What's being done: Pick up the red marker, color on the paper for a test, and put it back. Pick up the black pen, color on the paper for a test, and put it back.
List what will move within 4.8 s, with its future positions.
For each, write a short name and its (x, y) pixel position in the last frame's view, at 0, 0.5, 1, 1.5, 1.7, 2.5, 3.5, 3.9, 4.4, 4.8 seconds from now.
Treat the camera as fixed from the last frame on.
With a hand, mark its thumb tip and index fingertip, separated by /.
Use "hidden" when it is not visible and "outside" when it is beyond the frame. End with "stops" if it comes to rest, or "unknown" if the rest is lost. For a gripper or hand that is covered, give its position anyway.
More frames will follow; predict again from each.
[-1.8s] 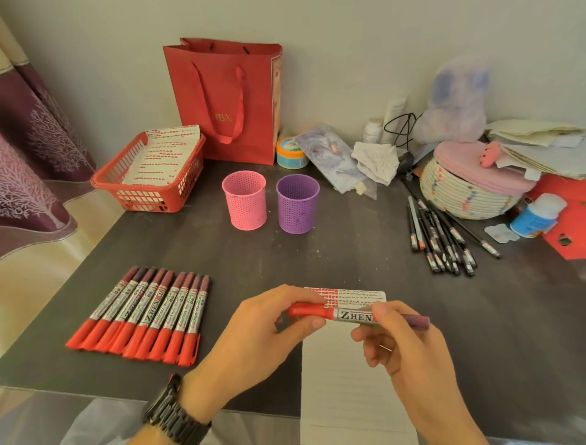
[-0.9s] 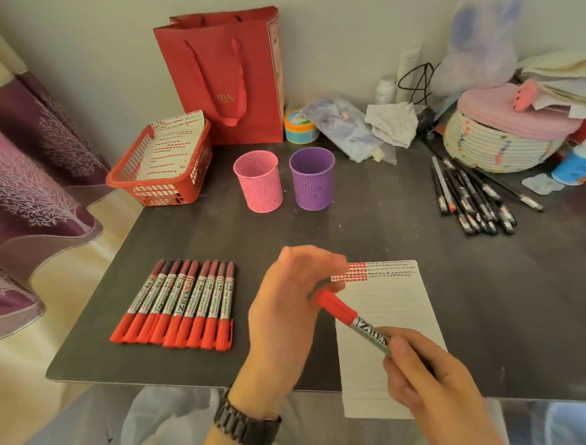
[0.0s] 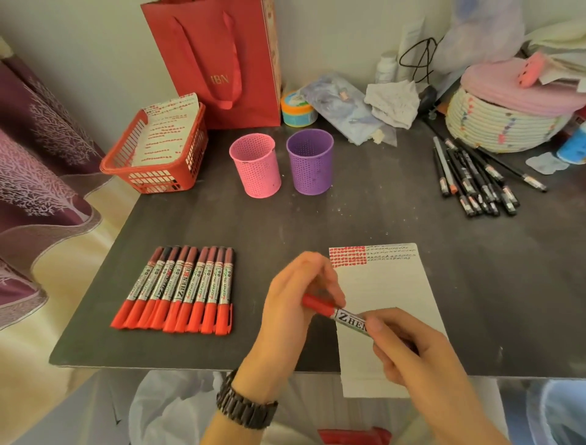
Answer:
red marker: (355, 322) (203, 286) (120, 288) (130, 288) (132, 286) (134, 281) stops
grey pen with orange tip: (445, 166) (445, 166) (445, 166) (445, 166) (445, 166) (445, 166) (445, 166) (445, 167) (426, 173) (448, 282)
left hand: (320, 259)/(332, 287) (184, 300)/(189, 287) (108, 299)/(107, 297) (112, 306)/(114, 295) (114, 303)/(116, 294) (313, 247)/(318, 232) (439, 188)/(434, 181) (452, 179)/(427, 175) (414, 197)/(403, 207) (392, 301)/(390, 293)
right hand: (373, 323)/(351, 321) (269, 288)/(266, 252) (240, 274)/(251, 245) (243, 279)/(251, 243) (242, 278)/(251, 240) (407, 238)/(404, 218) (462, 253)/(461, 233) (462, 253)/(460, 234) (463, 252)/(460, 236) (446, 275)/(424, 277)

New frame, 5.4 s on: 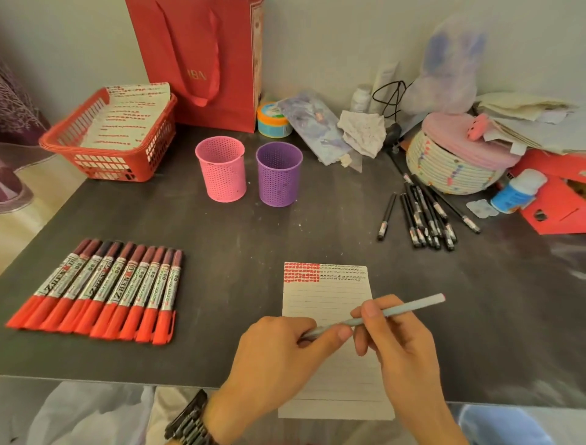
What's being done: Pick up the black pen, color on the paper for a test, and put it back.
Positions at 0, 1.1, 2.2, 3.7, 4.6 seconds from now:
grey pen with orange tip: (374, 317) (374, 265) (381, 261) (347, 270) (332, 268)
left hand: (346, 338)/(304, 346) (313, 292)/(295, 284) (300, 265)/(302, 278) (311, 277)/(316, 260) (308, 274)/(289, 230)
right hand: (366, 296)/(353, 319) (337, 258)/(347, 276) (349, 240)/(352, 268) (376, 260)/(353, 266) (347, 271)/(341, 268)

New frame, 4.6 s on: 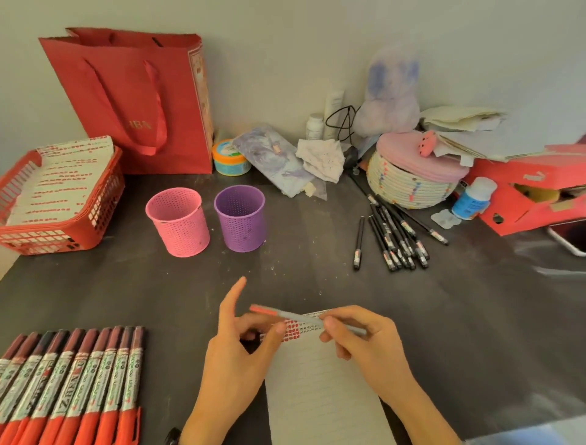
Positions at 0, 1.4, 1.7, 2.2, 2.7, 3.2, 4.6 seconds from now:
grey pen with orange tip: (309, 320) outside outside hidden hidden hidden hidden
black pen: (359, 243) (359, 243) (359, 243) (359, 243) (359, 243) (359, 243) (357, 339)
left hand: (285, 332)/(257, 283) (538, 383)/(537, 348) (534, 381)/(536, 347) (536, 375)/(537, 346) (323, 312)/(326, 294) (277, 338)/(262, 303) (314, 356)/(295, 387)
right hand: (325, 320)/(318, 317) outside outside outside outside/(574, 391) (338, 263)/(340, 248) (334, 354)/(318, 362)

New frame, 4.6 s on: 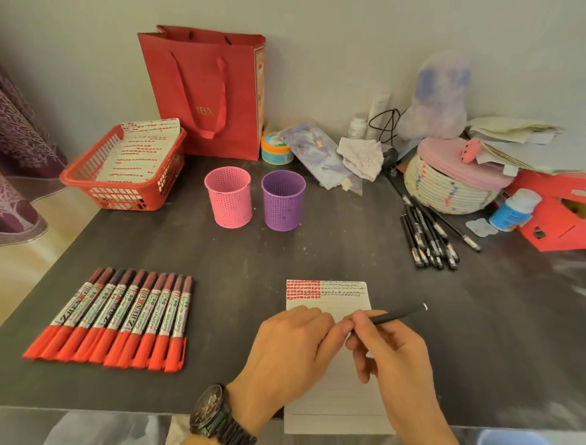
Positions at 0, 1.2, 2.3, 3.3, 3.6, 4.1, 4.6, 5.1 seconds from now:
black pen: (380, 318) (366, 282) (365, 280) (387, 282) (384, 292) (375, 296) (357, 294) (349, 291)
left hand: (341, 316)/(320, 343) (318, 310)/(300, 298) (318, 310)/(297, 299) (306, 285)/(309, 293) (313, 289)/(314, 286) (317, 301)/(317, 282) (321, 299)/(323, 282) (320, 300)/(324, 287)
right hand: (360, 316)/(343, 322) (336, 271)/(344, 288) (338, 272)/(344, 287) (377, 273)/(359, 269) (378, 283)/(368, 289) (366, 288)/(361, 290) (366, 284)/(356, 284) (353, 288)/(350, 280)

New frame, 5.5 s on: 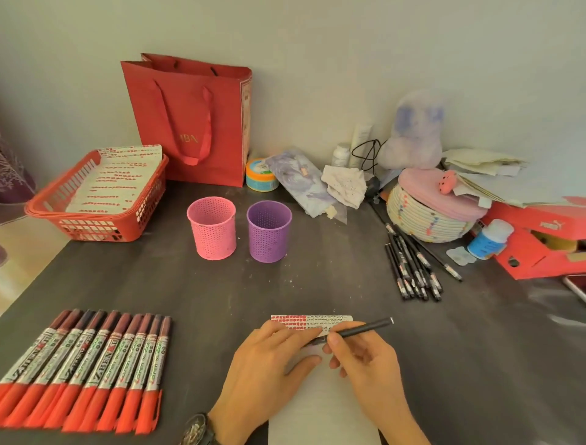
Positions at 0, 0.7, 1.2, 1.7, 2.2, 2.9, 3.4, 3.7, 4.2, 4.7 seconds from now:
black pen: (343, 333) (432, 389) stops
black pen: hidden hidden hidden (403, 257) (353, 302) (332, 346) (367, 340) (374, 332) (354, 318) (349, 319)
left hand: (317, 359)/(319, 330) (292, 351)/(292, 328) (296, 350)/(294, 330) (296, 347)/(294, 326) (301, 350)/(299, 329) (308, 349)/(306, 346) (313, 342)/(285, 349) (309, 353)/(289, 336) (310, 352)/(285, 341) (305, 349)/(284, 339)
right hand: (332, 338)/(330, 332) (420, 387)/(427, 365) (404, 297)/(413, 292) (402, 265)/(415, 268) (350, 322)/(344, 313) (325, 337)/(321, 338) (369, 324)/(360, 340) (359, 311)/(351, 321) (322, 306)/(332, 327) (319, 309)/(325, 325)

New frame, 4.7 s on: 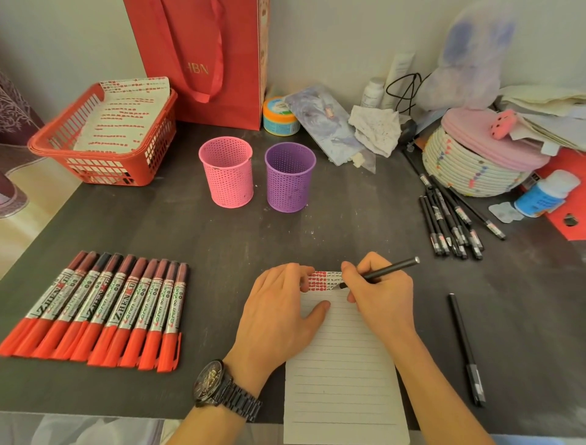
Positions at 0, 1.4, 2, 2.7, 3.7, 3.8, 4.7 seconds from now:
black pen: (377, 273) (401, 269) (395, 296) (364, 292) (355, 288) (368, 290) (496, 354)
left hand: (328, 302)/(306, 290) (315, 287)/(312, 282) (321, 295)/(324, 281) (324, 298)/(329, 276) (322, 299)/(327, 278) (330, 300)/(335, 280) (325, 305)/(312, 262)
right hand: (345, 261)/(351, 279) (371, 241)/(370, 266) (376, 284)/(371, 287) (367, 285)/(360, 281) (362, 282)/(351, 274) (348, 290)/(345, 279) (483, 366)/(492, 343)

